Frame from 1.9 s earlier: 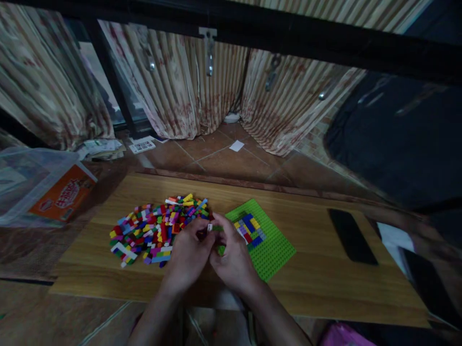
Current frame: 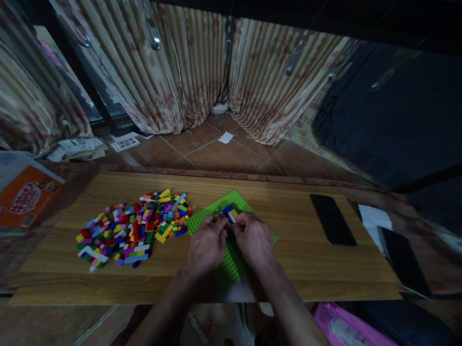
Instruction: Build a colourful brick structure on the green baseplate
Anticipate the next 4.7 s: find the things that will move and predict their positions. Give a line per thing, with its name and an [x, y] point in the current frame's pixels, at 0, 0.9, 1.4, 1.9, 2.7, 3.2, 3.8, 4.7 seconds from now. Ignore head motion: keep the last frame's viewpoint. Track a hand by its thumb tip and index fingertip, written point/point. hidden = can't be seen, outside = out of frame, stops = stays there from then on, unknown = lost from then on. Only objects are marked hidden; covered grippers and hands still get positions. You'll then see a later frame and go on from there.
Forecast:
long white brick: [232, 217] [222, 222] [226, 217] [226, 217] [227, 215] [224, 218] stops
left hand: [222, 231]/[229, 221] [216, 224]/[221, 222] [218, 221]/[221, 223] [220, 222]/[222, 227] [219, 232]/[224, 224] [176, 214]/[184, 204] [179, 211]/[183, 213] [211, 220]/[212, 213]
right hand: [238, 224]/[235, 225] [230, 221]/[224, 222] [236, 210]/[235, 208] [230, 211]/[233, 209] [228, 212]/[231, 210] [230, 217]/[234, 210] [229, 217]/[231, 209] [214, 219]/[213, 213]

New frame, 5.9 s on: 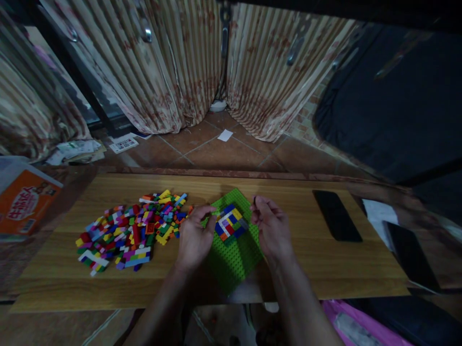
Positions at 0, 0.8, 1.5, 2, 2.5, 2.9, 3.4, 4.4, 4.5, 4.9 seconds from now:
small dark brick: [255, 200] [251, 201] [250, 201] [249, 202] [249, 201] [250, 201] [249, 201] [245, 202] [242, 204] [221, 214]
left hand: [214, 216]/[216, 209] [217, 213]/[220, 207] [220, 212]/[220, 207] [219, 210]/[222, 210] [216, 213]/[219, 208] [218, 215]/[222, 210] [222, 217]/[225, 215] [221, 220]/[225, 222] [222, 220]/[226, 222] [195, 213]/[201, 206]
right hand: [257, 197]/[255, 203] [253, 198]/[250, 207] [251, 198]/[249, 207] [251, 198]/[249, 207] [251, 197]/[249, 206] [252, 197]/[250, 205] [251, 197]/[249, 205] [245, 199]/[244, 205] [243, 201]/[242, 205] [222, 215]/[222, 217]

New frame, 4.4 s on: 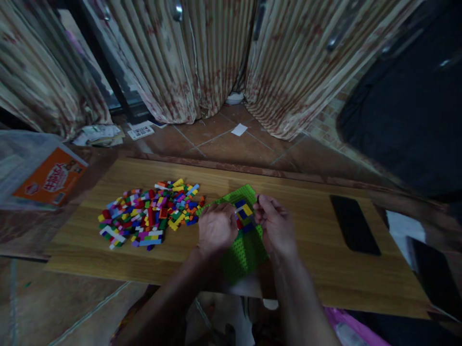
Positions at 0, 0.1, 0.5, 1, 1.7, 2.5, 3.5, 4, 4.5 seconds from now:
small dark brick: [258, 198] [255, 200] [232, 208] [192, 237] hidden hidden hidden hidden hidden
left hand: [232, 213]/[235, 216] [232, 214]/[236, 216] [207, 203]/[213, 198] [174, 192]/[177, 190] [147, 193]/[149, 192] [114, 194]/[119, 194] [49, 210]/[51, 207] [24, 223]/[22, 220] [32, 218]/[33, 216]
right hand: [260, 195]/[256, 201] [257, 197]/[255, 201] [234, 209]/[233, 210] [194, 239]/[191, 237] [200, 217]/[201, 196] [197, 210]/[206, 194] [177, 208]/[180, 203] [158, 224]/[154, 218] [160, 222]/[155, 220]

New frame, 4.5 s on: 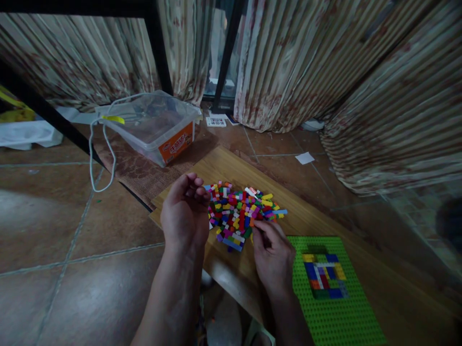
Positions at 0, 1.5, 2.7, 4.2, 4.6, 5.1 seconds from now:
green baseplate with brick structure: [332, 288] [332, 288] [332, 288] [320, 284] [335, 292] [328, 290]
orange brick: [253, 223] [272, 225] [371, 275] [341, 277] [355, 282] [343, 272]
left hand: [188, 177]/[193, 177] [213, 181]/[219, 181] unknown
right hand: [256, 229]/[251, 224] [271, 229]/[272, 220] [372, 280]/[366, 272] [340, 279]/[339, 280] [355, 285]/[349, 279] [345, 278]/[336, 270]

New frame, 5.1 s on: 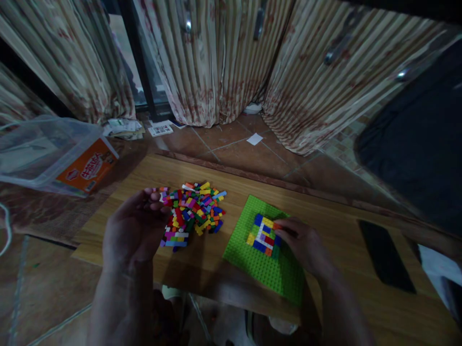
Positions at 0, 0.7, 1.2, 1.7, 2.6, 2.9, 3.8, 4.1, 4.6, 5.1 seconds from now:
red brick: hidden hidden hidden [177, 223] [176, 218] [187, 209] [253, 224] [289, 223] [285, 224] [284, 224]
left hand: [148, 195]/[148, 193] [123, 198]/[122, 197] [104, 200]/[105, 199] [100, 201]/[100, 199] [109, 202]/[109, 198] [137, 194]/[143, 193] [250, 220]/[246, 218] [253, 221]/[246, 212] [255, 232]/[249, 216] [256, 234]/[252, 218]
right hand: [278, 230]/[273, 227] [224, 236]/[218, 234] [215, 231]/[211, 228] [195, 233]/[195, 227] [182, 226]/[181, 222] [196, 217]/[196, 214] [245, 230]/[240, 228] [284, 227]/[280, 228] [279, 228]/[277, 227] [273, 228]/[275, 221]

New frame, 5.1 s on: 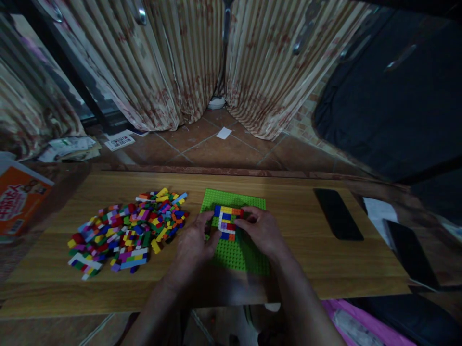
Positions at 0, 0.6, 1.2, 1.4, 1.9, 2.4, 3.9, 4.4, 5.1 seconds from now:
left hand: [218, 230]/[215, 215] [217, 234]/[215, 215] [216, 235]/[214, 214] [217, 235]/[214, 214] [217, 236]/[216, 214] [220, 237]/[215, 214] [178, 235]/[190, 228] [149, 223]/[150, 211] [171, 215]/[177, 206]
right hand: [236, 220]/[239, 212] [235, 219]/[236, 212] [241, 209]/[242, 210] [239, 210]/[242, 211] [238, 219]/[242, 210] [236, 221]/[242, 213] unknown

